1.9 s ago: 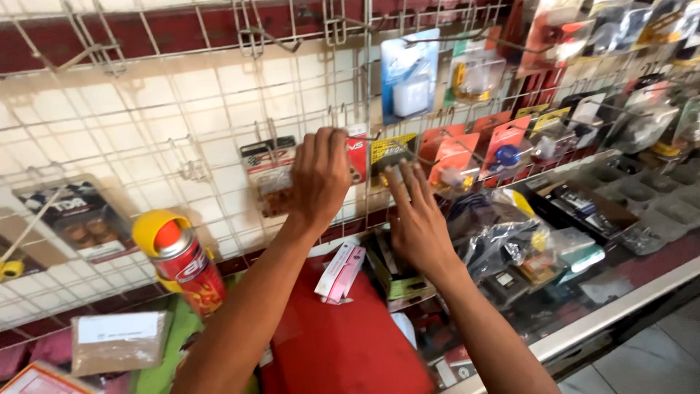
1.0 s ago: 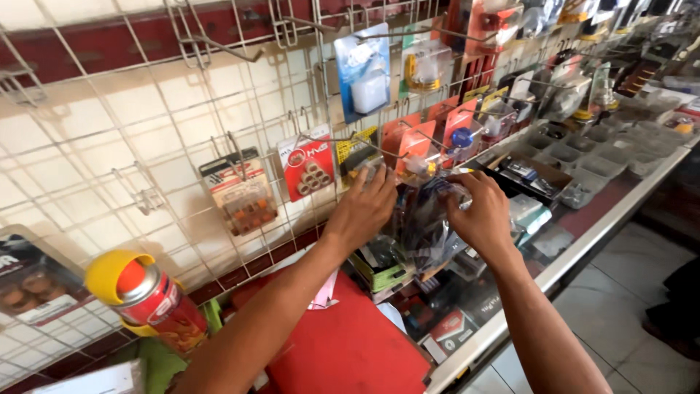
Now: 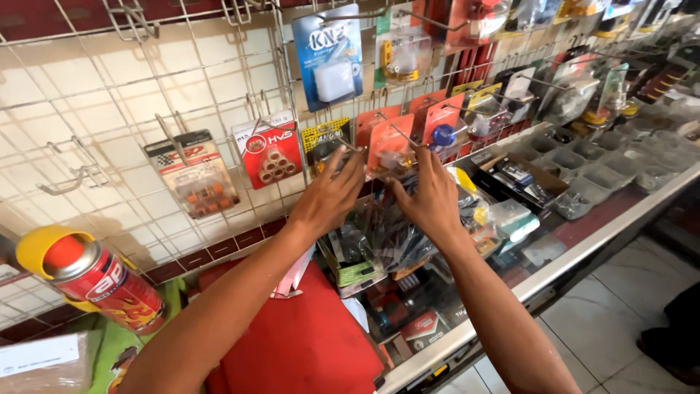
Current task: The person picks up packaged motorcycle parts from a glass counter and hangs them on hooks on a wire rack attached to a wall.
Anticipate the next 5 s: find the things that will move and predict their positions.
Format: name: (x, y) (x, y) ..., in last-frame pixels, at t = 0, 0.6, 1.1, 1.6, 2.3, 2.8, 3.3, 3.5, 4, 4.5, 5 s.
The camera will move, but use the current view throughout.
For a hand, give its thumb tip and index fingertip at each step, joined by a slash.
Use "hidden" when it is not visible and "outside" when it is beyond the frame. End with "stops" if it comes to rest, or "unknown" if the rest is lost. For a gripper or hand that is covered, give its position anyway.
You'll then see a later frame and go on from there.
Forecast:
clear plastic bag with a black part: (398, 230) (417, 220) stops
left hand: (347, 198)/(362, 165) (402, 250)/(396, 242) (508, 322)/(531, 296) (557, 314)/(568, 278) (591, 266)/(588, 232) (576, 165)/(566, 143) (564, 143)/(559, 111) (558, 140)/(557, 104) (548, 129)/(522, 93) (537, 120)/(518, 96) (540, 98)/(515, 91)
right hand: (392, 181)/(412, 146) (434, 233)/(447, 214) (529, 337)/(545, 317) (587, 341)/(597, 318) (639, 318)/(645, 292) (590, 211)/(592, 189) (581, 144)/(580, 126) (587, 119)/(590, 103) (535, 115)/(551, 83) (529, 107)/(546, 75) (533, 102)/(553, 72)

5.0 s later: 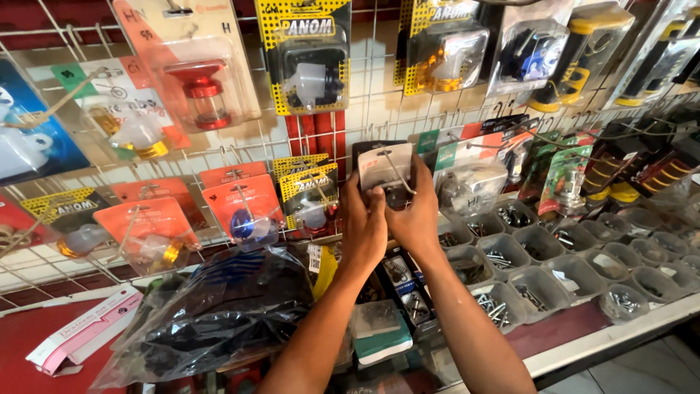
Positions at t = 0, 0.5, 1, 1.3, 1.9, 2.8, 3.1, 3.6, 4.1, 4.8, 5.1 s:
left hand: (378, 189)/(360, 169) (381, 170)/(361, 146) (373, 162)/(368, 153) (370, 159)/(368, 156) (383, 171)/(357, 151) (409, 191)/(389, 158) (414, 188)/(397, 158) (423, 205)/(402, 176) (518, 252)/(511, 211) (595, 321)/(608, 278) (677, 375)/(698, 330)
right hand: (376, 190)/(415, 152) (380, 179)/(414, 136) (386, 167)/(411, 133) (391, 174)/(421, 136) (453, 195)/(488, 158) (466, 207)/(488, 155) (465, 207)/(484, 156) (475, 212)/(500, 158) (523, 245)/(545, 201) (597, 330)/(631, 298) (688, 392)/outside

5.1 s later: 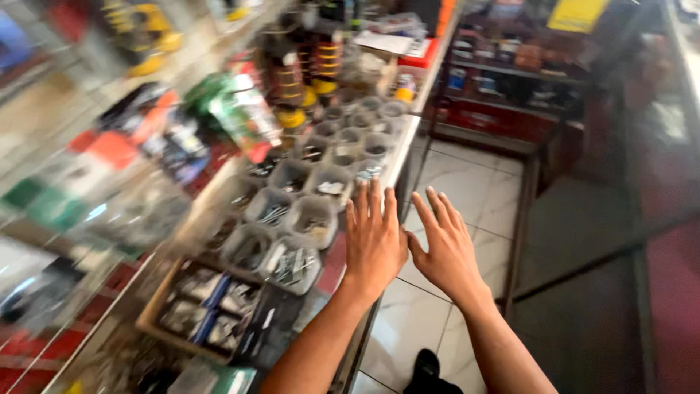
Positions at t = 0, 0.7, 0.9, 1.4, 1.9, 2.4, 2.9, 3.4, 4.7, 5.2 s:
left hand: (399, 229)/(388, 188) (593, 190)/(593, 156) (623, 192)/(627, 159) (649, 157)/(659, 132) (651, 98)/(664, 77) (694, 70)/outside outside outside outside outside
right hand: (410, 235)/(417, 194) (602, 195)/(627, 163) (631, 198)/(659, 167) (652, 161)/(684, 139) (653, 100)/(685, 79) (694, 75)/outside outside outside outside outside

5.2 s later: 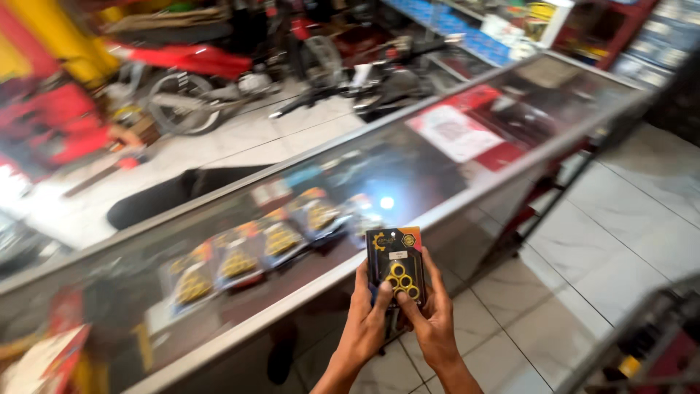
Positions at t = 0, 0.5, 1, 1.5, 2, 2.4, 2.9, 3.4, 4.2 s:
black and orange blister pack of yellow rollers: (396, 267) (565, 271) (674, 284) outside outside outside outside outside outside
left hand: (387, 282)/(380, 255) (556, 267)/(562, 254) (683, 274)/(684, 262) outside outside outside outside outside outside
right hand: (399, 293)/(423, 248) (589, 288)/(628, 262) outside outside outside outside outside outside outside

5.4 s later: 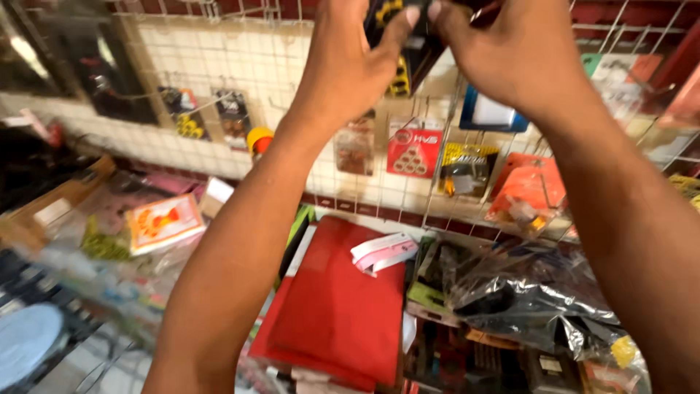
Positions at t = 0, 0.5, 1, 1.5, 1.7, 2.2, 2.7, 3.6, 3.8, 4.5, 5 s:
black and orange blister pack of yellow rollers: (402, 46) (415, 65) (415, 66) (414, 71) (417, 69) (425, 56) (428, 48) (426, 54) stops
left hand: (414, 13)/outside (420, 31)/(416, 18) (415, 30)/(411, 22) (415, 22)/(418, 25) (417, 22)/(420, 18) (420, 19)/(413, 11) (416, 26)/outside (408, 44)/(421, 6) (401, 61)/(413, 22) (362, 205)/(363, 177) (309, 302)/(295, 272)
right hand: (446, 8)/(447, 2) (444, 24)/(458, 25) (442, 26)/(450, 29) (434, 24)/(443, 23) (438, 23)/(446, 20) (447, 25)/outside (419, 80)/(418, 41) (430, 86)/(423, 44) (439, 97)/(427, 52) (393, 245)/(389, 209) (326, 305)/(311, 270)

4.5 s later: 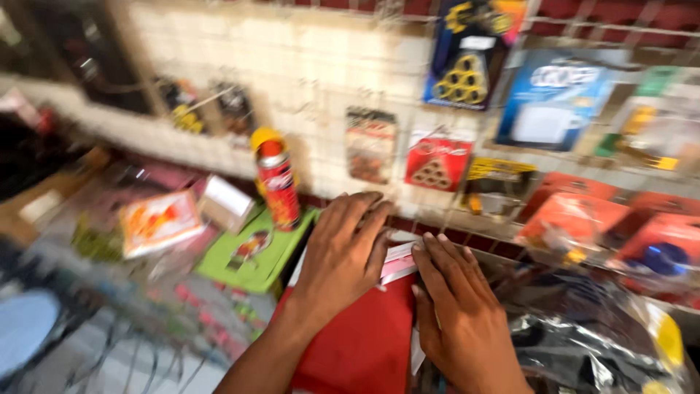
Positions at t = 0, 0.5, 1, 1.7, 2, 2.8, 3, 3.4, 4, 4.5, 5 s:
left hand: (383, 236)/(387, 204) (315, 341)/(301, 306) outside unknown
right hand: (420, 288)/(418, 246) (334, 344)/(319, 303) outside unknown

